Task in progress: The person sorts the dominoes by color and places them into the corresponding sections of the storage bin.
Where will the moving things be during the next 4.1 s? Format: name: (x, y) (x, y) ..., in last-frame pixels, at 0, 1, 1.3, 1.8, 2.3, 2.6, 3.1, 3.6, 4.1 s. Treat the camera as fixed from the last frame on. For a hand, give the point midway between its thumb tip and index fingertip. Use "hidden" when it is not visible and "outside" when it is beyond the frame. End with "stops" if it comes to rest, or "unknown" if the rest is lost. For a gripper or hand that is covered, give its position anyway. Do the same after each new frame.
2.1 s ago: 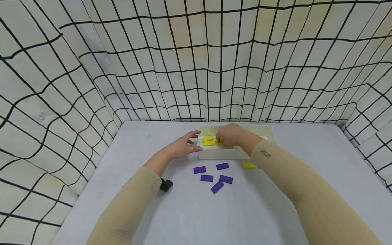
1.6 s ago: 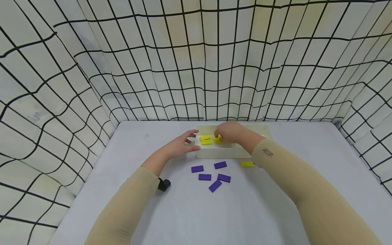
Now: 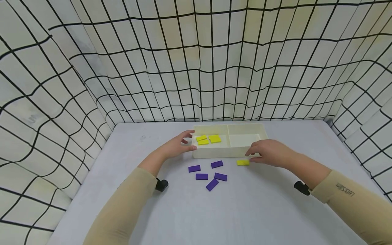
yellow domino: (243, 163) (242, 162) (242, 162) (242, 162) (244, 158) (242, 153) (236, 142) (221, 138) (211, 137)
right hand: (241, 160) (235, 166) (234, 166) (235, 165) (236, 161) (235, 154) (227, 144) (213, 139) (203, 140)

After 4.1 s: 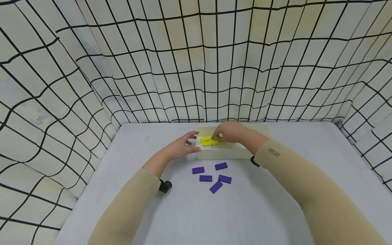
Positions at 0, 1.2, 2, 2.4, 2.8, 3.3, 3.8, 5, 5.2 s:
purple domino: (225, 179) (225, 179) (225, 179) (225, 179) (225, 179) (225, 179) (225, 179) (226, 173) (227, 168)
right hand: (207, 141) (205, 142) (212, 140) (217, 149) (225, 161) (224, 171) (217, 178) (218, 175) (219, 171)

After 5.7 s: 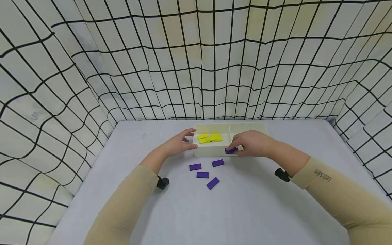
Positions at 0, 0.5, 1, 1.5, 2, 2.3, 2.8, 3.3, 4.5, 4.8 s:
purple domino: (232, 150) (241, 137) (240, 137) stops
right hand: (224, 153) (232, 139) (232, 139) (230, 140) (229, 140) (229, 140) (231, 138) (232, 139) (219, 170) (212, 176)

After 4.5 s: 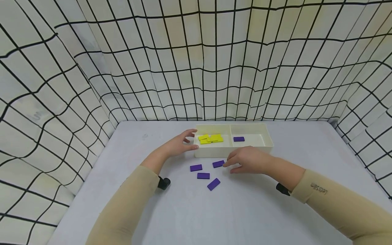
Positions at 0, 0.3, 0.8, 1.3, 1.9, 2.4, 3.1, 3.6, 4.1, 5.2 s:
purple domino: (214, 184) (214, 184) (213, 185) (213, 185) (213, 185) (215, 180) (230, 156) (247, 140) (251, 136) (250, 138)
right hand: (220, 171) (213, 177) (207, 185) (206, 186) (205, 186) (207, 181) (223, 158) (239, 142) (244, 138) (243, 139)

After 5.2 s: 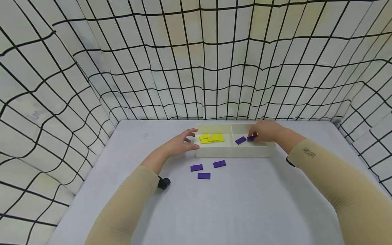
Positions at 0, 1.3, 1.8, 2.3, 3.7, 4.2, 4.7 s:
right hand: (244, 139) (236, 139) (232, 142) (233, 141) (237, 137) (240, 144) (232, 157)

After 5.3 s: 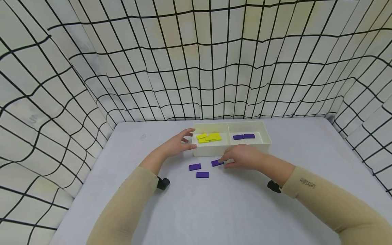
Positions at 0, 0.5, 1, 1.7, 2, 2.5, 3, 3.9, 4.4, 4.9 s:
purple domino: (203, 175) (203, 175) (202, 175) (203, 174) (204, 172) (209, 163) (231, 147) (240, 136) (236, 136) (234, 137)
right hand: (214, 166) (202, 171) (194, 177) (194, 177) (195, 174) (202, 166) (223, 150) (232, 137) (228, 137) (226, 137)

